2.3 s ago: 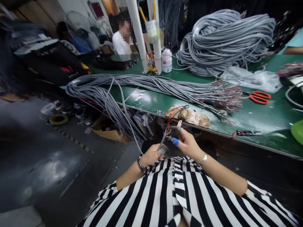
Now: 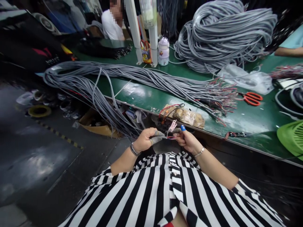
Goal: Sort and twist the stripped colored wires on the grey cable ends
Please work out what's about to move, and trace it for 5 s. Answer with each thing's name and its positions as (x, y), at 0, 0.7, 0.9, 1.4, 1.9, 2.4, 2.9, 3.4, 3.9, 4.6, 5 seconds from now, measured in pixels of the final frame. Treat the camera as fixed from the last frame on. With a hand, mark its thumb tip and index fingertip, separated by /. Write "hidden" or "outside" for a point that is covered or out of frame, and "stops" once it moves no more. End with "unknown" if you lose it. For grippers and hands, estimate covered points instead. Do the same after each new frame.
grey cable with stripped colored wires: (160, 137) (165, 130) (166, 130) (168, 133) (162, 140) (165, 130) (166, 132) (162, 144) (165, 149) (161, 140) (158, 140)
left hand: (162, 140)/(164, 137) (166, 133)/(167, 133) (168, 134)/(168, 134) (168, 137)/(169, 137) (162, 143)/(163, 143) (166, 134)/(168, 134) (167, 136)/(168, 137) (163, 146)/(164, 147) (165, 150)/(165, 152) (160, 140)/(162, 137) (167, 103)/(170, 101)
right hand: (180, 125)/(177, 135) (178, 118)/(175, 127) (177, 118)/(175, 127) (179, 118)/(173, 127) (180, 121)/(176, 129) (178, 120)/(171, 129) (178, 118)/(170, 126) (175, 132)/(172, 141) (178, 134)/(182, 139) (186, 133)/(187, 140) (202, 113)/(198, 117)

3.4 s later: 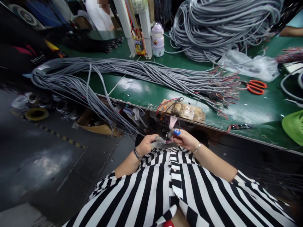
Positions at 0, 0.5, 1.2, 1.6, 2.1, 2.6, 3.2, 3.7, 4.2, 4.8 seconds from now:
grey cable with stripped colored wires: (160, 144) (164, 148) (159, 138) (155, 140) (155, 140) (155, 140) hidden hidden hidden hidden
grey cable with stripped colored wires: hidden hidden hidden hidden (172, 89) (162, 90) (158, 137) (159, 141) (164, 140) (163, 139)
left hand: (162, 144)/(163, 144) (165, 148)/(165, 149) (159, 138)/(161, 134) (164, 98)/(168, 96) (172, 94)/(170, 88) (163, 83)/(162, 84) (154, 129)/(148, 137) (156, 139)/(153, 141) (164, 140)/(164, 140) (163, 141)/(163, 140)
right hand: (174, 129)/(172, 138) (178, 130)/(182, 135) (186, 129)/(187, 135) (202, 106)/(198, 111) (208, 105)/(204, 108) (206, 106)/(202, 110) (201, 113)/(196, 112) (178, 136)/(177, 136) (183, 135)/(182, 133) (179, 137)/(180, 140)

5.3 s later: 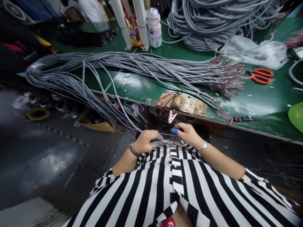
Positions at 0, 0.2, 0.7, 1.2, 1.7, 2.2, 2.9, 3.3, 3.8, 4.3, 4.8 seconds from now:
grey cable with stripped colored wires: (161, 143) (160, 142) (161, 139) (159, 135) (152, 142) (160, 144) (159, 135) (161, 124) (163, 126) (161, 136) (160, 131)
left hand: (163, 144)/(161, 142) (163, 144)/(161, 141) (163, 141)/(161, 140) (160, 136)/(162, 136) (154, 142)/(156, 143) (163, 145)/(164, 145) (161, 136)/(162, 136) (165, 124)/(165, 125) (168, 127)/(166, 129) (164, 136)/(164, 136) (163, 132)/(164, 131)
right hand: (172, 129)/(176, 133) (177, 131)/(178, 138) (170, 133)/(173, 134) (181, 124)/(180, 128) (163, 140)/(159, 141) (173, 125)/(178, 132) (181, 116)/(182, 124) (175, 112)/(174, 120) (175, 109)/(169, 117) (181, 111)/(175, 122) (176, 112)/(172, 121)

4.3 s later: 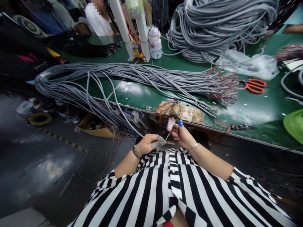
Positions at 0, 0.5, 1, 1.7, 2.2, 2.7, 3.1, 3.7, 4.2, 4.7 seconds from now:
grey cable with stripped colored wires: (160, 144) (159, 139) (161, 134) (156, 143) (149, 143) (149, 143) hidden hidden hidden hidden
grey cable with stripped colored wires: hidden hidden hidden hidden hidden (171, 86) (180, 129) (147, 143) (154, 144) (132, 140)
left hand: (163, 143)/(163, 144) (162, 139)/(163, 139) (165, 134)/(166, 134) (159, 144)/(160, 144) (167, 105)/(170, 102) (175, 87)/(174, 86) (179, 129)/(178, 129) (138, 146)/(141, 145) (155, 145)/(155, 143) (130, 140)/(136, 146)
right hand: (180, 119)/(174, 129) (175, 120)/(171, 129) (175, 118)/(169, 126) (181, 121)/(174, 130) (189, 123)/(193, 129) (189, 122)/(194, 128) (186, 125)/(189, 127) (171, 137)/(171, 132) (168, 141)/(167, 142) (150, 146)/(148, 134)

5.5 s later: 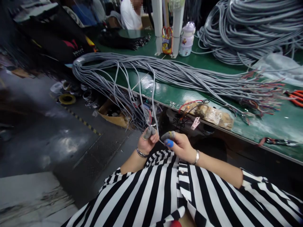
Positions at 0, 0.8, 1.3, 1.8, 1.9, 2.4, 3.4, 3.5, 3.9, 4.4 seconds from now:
grey cable with stripped colored wires: (152, 130) (171, 144) (181, 130) (185, 131) (185, 131) (185, 132) (179, 142) (180, 140) (183, 132) (185, 133)
left hand: (150, 127)/(153, 135) (175, 147)/(177, 147) (188, 131)/(186, 132) (191, 133)/(189, 134) (192, 133)/(189, 134) (191, 133)/(188, 134) (183, 144)/(183, 143) (185, 142)/(185, 141) (188, 132)/(187, 132) (191, 134)/(189, 134)
right hand: (166, 141)/(166, 142) (195, 134)/(198, 140) (199, 121)/(196, 127) (203, 115)/(194, 124) (203, 115)/(194, 123) (203, 116)/(194, 123) (207, 119)/(199, 128) (206, 118)/(197, 126) (206, 117)/(197, 128) (202, 115)/(194, 122)

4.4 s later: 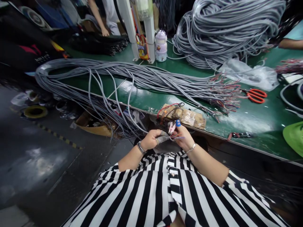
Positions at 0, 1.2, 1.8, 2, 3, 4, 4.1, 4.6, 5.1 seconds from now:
grey cable with stripped colored wires: (163, 139) (160, 145) (153, 151) (156, 154) (160, 134) (162, 139) (161, 140) (152, 151) (153, 147)
left hand: (168, 139)/(168, 138) (160, 145)/(160, 141) (157, 151)/(157, 151) (160, 153)/(161, 152) (164, 134)/(164, 134) (167, 139)/(165, 139) (166, 141)/(164, 142) (156, 152)/(158, 153) (157, 143)/(158, 140)
right hand: (177, 119)/(172, 126) (172, 151)/(173, 154) (165, 152)/(163, 152) (166, 146)/(166, 148) (176, 124)/(174, 130) (179, 119)/(172, 128) (180, 120)/(173, 130) (180, 123)/(175, 132) (182, 126)/(178, 135)

